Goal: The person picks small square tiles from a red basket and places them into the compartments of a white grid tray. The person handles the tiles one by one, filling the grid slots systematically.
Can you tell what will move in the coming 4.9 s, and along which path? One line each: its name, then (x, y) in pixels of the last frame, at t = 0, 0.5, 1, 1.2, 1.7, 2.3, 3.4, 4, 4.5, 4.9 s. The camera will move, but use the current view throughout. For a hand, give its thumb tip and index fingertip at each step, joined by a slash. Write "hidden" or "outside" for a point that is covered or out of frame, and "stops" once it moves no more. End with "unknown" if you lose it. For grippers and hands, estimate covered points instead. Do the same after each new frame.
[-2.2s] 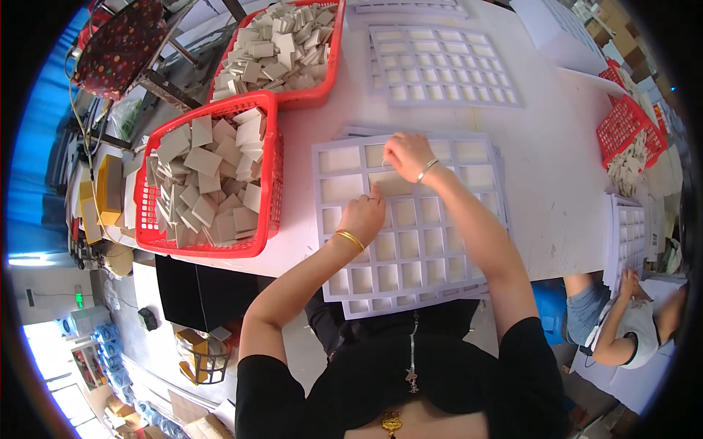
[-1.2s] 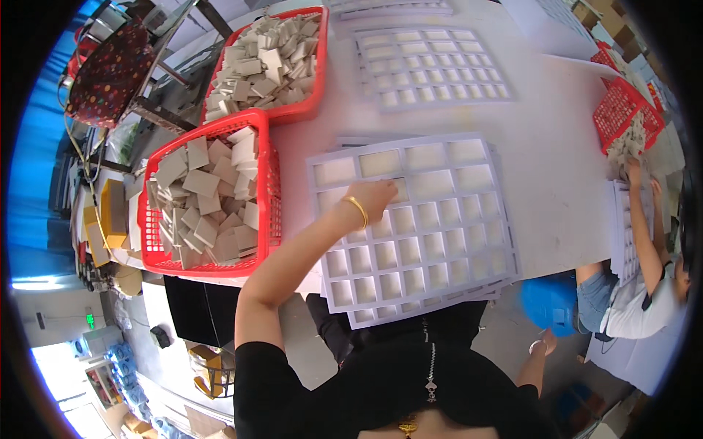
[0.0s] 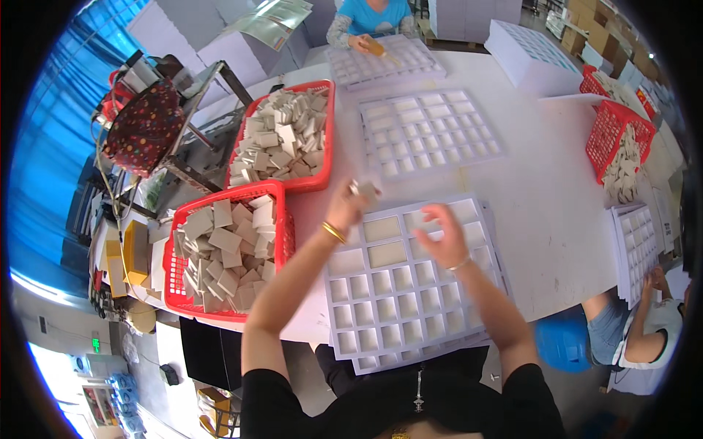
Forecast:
bunch of small gray tiles: (364, 192) (375, 254) (358, 280) (360, 282) (369, 277) (377, 278) hidden hidden hidden hidden
small gray tile: hidden hidden hidden hidden hidden hidden (416, 289) (408, 303) hidden hidden
left hand: (368, 196)/(364, 185) (382, 258)/(368, 253) (366, 286)/(353, 274) (368, 293)/(355, 279) (375, 287)/(363, 271) (387, 287)/(374, 270) (371, 287)/(391, 280) (362, 296)/(372, 291) (368, 282)/(367, 264) (355, 289)/(349, 272)
right hand: (419, 231)/(426, 211) (387, 265)/(387, 256) (420, 273)/(413, 270) (422, 272)/(416, 276) (418, 271)/(401, 272) (389, 273)/(389, 271) (423, 285)/(422, 278) (413, 304)/(409, 299) (386, 294)/(385, 277) (388, 305)/(385, 296)

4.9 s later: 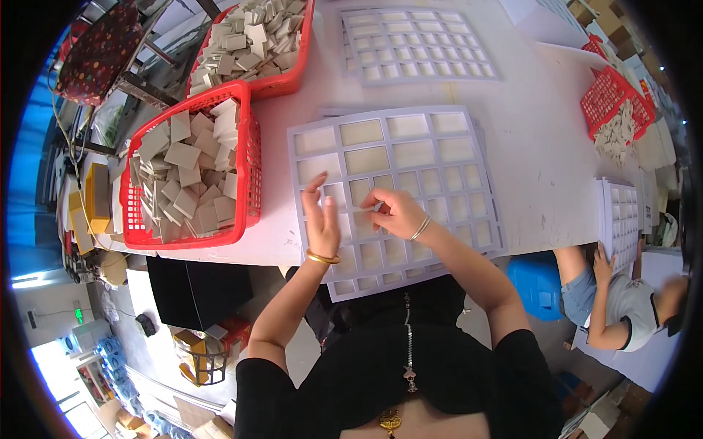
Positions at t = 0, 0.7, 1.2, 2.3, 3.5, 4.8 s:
white grid tray: (393, 189) (394, 189) (393, 189) (539, 184) (546, 187) (546, 187)
stack of rectangular gray tiles: hidden hidden hidden hidden (241, 140) (371, 230)
left hand: (331, 199)/(324, 179) (298, 224)/(296, 221) (298, 229)/(295, 221) (278, 153)/(280, 138) (254, 154)/(225, 123) (376, 246)/(381, 214)
right hand: (369, 218)/(366, 208) (387, 219)/(378, 206) (481, 206)/(493, 196) (562, 176)/(572, 168) (370, 193)/(366, 169) (527, 275)/(530, 268)

